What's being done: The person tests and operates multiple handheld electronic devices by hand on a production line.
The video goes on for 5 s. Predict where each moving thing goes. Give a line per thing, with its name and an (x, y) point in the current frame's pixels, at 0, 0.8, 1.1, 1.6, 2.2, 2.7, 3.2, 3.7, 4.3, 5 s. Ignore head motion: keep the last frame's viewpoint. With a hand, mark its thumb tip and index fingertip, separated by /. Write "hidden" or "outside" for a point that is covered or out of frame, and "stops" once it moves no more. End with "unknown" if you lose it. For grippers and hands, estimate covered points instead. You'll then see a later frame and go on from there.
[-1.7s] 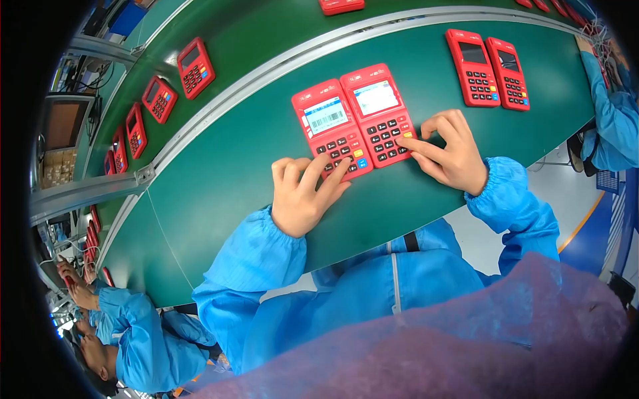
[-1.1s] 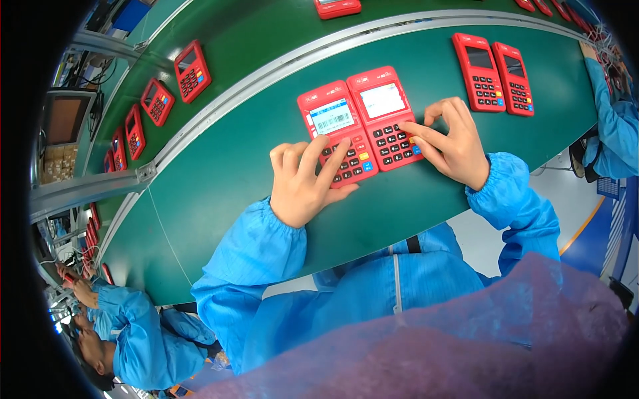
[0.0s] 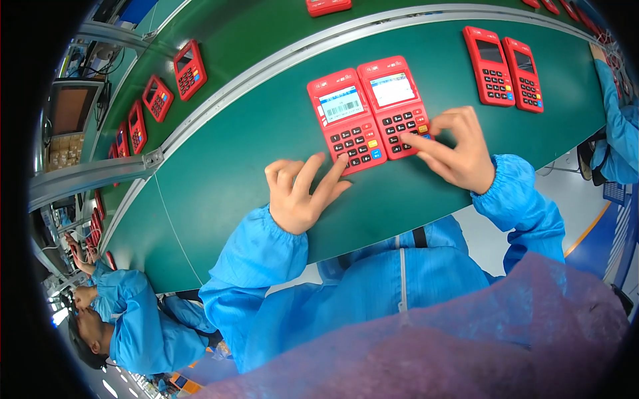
red payment terminal: (345, 120) (345, 120) (338, 125) (193, 53) (148, 104) stops
red payment terminal: (395, 107) (395, 107) (392, 108) (259, 24) (202, 42) stops
red payment terminal: (329, 5) (329, 5) (329, 5) (329, 5) (329, 5) outside (171, 48) (204, 70) (318, 149) (333, 129)
red payment terminal: hidden outside outside outside outside outside (296, 4) (332, 32) (406, 110) (384, 113)
left hand: (339, 180)/(341, 161) (350, 177)/(363, 158) (348, 136)/(321, 83) (211, 45)/(187, 35) (322, 23)/outside (298, 10)/outside (183, 40)/(191, 27) (196, 76)/(195, 49) (300, 149)/(340, 132) (340, 175)/(313, 122)
right hand: (422, 152)/(410, 136) (433, 155)/(421, 138) (402, 133)/(398, 79) (259, 31)/outside outside outside outside (265, 6)/outside (414, 125)/(380, 128) (404, 162)/(400, 95)

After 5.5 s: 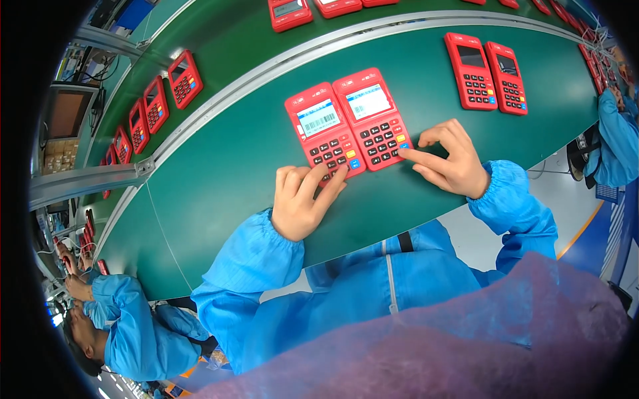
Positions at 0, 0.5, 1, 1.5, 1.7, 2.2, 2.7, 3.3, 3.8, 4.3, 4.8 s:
left hand: (337, 186)/(342, 167) (334, 187)/(342, 171) (331, 186)/(316, 150) (332, 187)/(320, 149) (341, 187)/(340, 157) (335, 186)/(340, 161) (337, 184)/(326, 144) (339, 187)/(334, 152) (322, 191)/(321, 170) (331, 190)/(345, 170) (327, 162)/(294, 107)
right hand: (416, 168)/(405, 152) (413, 170)/(402, 152) (390, 150)/(376, 131) (409, 147)/(395, 129) (419, 149)/(408, 132) (409, 158)/(398, 143) (408, 139)/(399, 124) (402, 156)/(386, 141) (395, 165)/(382, 150) (415, 164)/(405, 150) (402, 144)/(394, 102)

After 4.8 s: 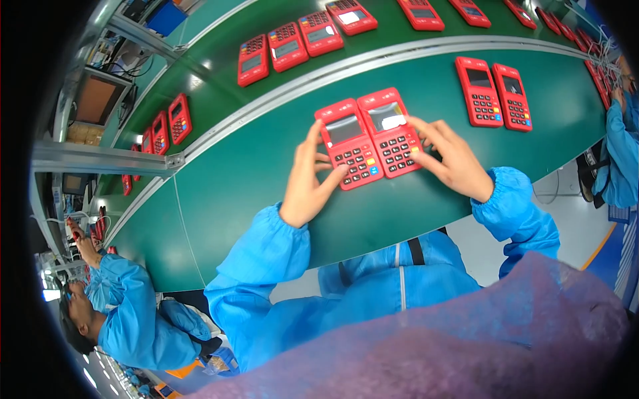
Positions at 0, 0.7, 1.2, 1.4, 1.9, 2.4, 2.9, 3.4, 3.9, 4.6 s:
red payment terminal: (349, 144) (209, 91) (193, 91) (174, 122) stops
red payment terminal: (390, 132) (351, 42) (275, 5) (269, 15) (230, 33) stops
red payment terminal: (253, 60) (253, 60) (253, 60) (253, 60) (247, 67) (203, 79) (211, 149) (246, 182) (265, 185) (265, 185)
red payment terminal: (287, 46) (287, 46) (287, 46) (287, 46) (272, 54) (268, 46) (251, 66) (298, 128) (305, 172) (305, 172)
red payment terminal: (321, 33) (321, 33) (321, 33) (321, 33) (321, 33) (321, 33) (321, 33) (321, 33) (321, 33) (262, 57)
red payment terminal: (350, 16) (350, 16) (350, 16) (350, 16) (350, 16) (350, 16) (350, 16) (350, 16) (350, 16) (293, 41)
left hand: (346, 171)/(319, 120) (216, 92)/(196, 82) (239, 72)/(232, 65) (266, 75)/(241, 59) (262, 73)/(239, 53) (220, 96)/(189, 62) (235, 175)/(192, 123) (235, 200)/(256, 163) (241, 169)/(251, 149) (276, 74)/(249, 53)
right hand: (414, 158)/(408, 120) (357, 49)/(359, 16) (273, 10)/outside (290, 20)/(274, 11) (295, 78)/(269, 82) (293, 68)/(253, 70) (278, 70)/(239, 70) (268, 145)/(280, 98) (278, 121)/(291, 96) (277, 61)/(294, 27)

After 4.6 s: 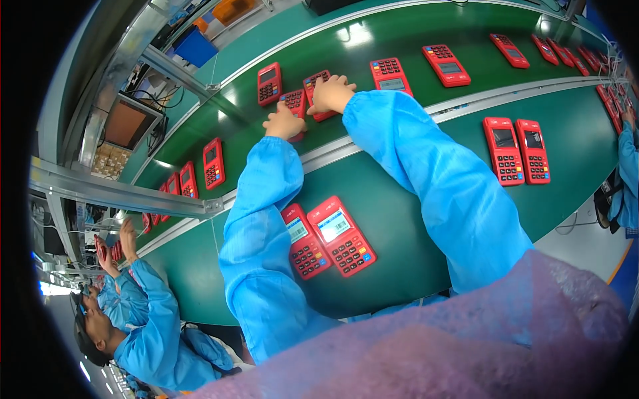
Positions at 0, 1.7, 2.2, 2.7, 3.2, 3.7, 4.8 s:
red payment terminal: (293, 112) (397, 218) stops
red payment terminal: (321, 95) (435, 205) stops
left hand: (305, 128)/(279, 105) (394, 257)/(391, 226) (388, 261)/(404, 246) (395, 259)/(390, 236) (393, 260)/(383, 231) (395, 259)/(401, 242) (396, 259)/(397, 229)
right hand: (306, 116)/(321, 81) (454, 238)/(457, 194) (459, 242)/(454, 231) (452, 230)/(445, 214) (440, 229)/(431, 214) (457, 235)/(449, 223) (452, 231)/(444, 217)

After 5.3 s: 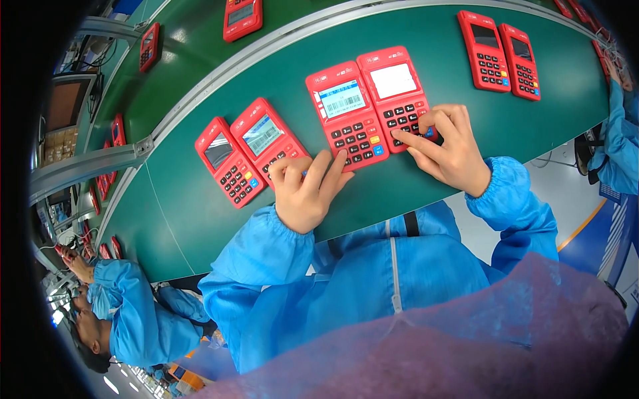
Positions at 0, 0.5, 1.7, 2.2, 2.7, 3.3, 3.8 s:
red payment terminal: (346, 116) (346, 116) (176, 50) (159, 60) stops
red payment terminal: (396, 98) (396, 98) outside outside stops
red payment terminal: (243, 17) (243, 17) (243, 17) (199, 13) (343, 105) (350, 110) (345, 104)
red payment terminal: outside outside outside outside (411, 78) (394, 89) (395, 88)
left hand: (342, 175)/(339, 154) (342, 174)/(363, 155) (174, 49)/(157, 39) (239, 22)/(205, 17) (348, 123)/(381, 107) (354, 166)/(351, 111) (353, 167)/(355, 157)
right hand: (413, 151)/(402, 133) (433, 155)/(423, 139) outside outside (400, 87)/(415, 23) (410, 141)/(405, 77) (444, 133)/(437, 116)

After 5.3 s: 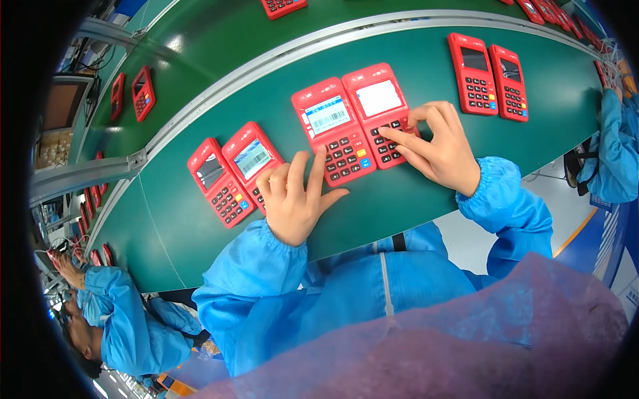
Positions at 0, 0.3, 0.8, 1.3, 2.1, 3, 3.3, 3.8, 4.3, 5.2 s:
red payment terminal: (333, 131) (333, 131) (333, 131) (333, 131) (333, 131) (333, 135) (324, 112) (149, 78) (125, 105) (125, 105)
red payment terminal: (382, 114) (382, 114) (382, 114) (382, 114) (382, 114) (384, 118) (376, 97) (203, 42) (155, 71) (155, 71)
red payment terminal: outside outside outside outside outside outside outside outside outside (265, 25)
red payment terminal: outside outside outside outside outside outside outside outside outside (357, 1)
left hand: (339, 188)/(322, 151) (339, 185)/(324, 148) (344, 183)/(350, 159) (346, 183)/(342, 142) (331, 190)/(328, 168) (344, 161)/(304, 100) (332, 114)/(313, 62) (154, 77)/(133, 70) (179, 38)/(180, 38) (263, 56)/(257, 7)
right hand: (401, 150)/(390, 130) (397, 149)/(384, 131) (419, 156)/(407, 142) (415, 143)/(402, 124) (402, 165)/(390, 151) (398, 149)/(395, 98) (371, 106)/(370, 62) (211, 54)/(210, 17) (248, 14)/outside (385, 25)/outside

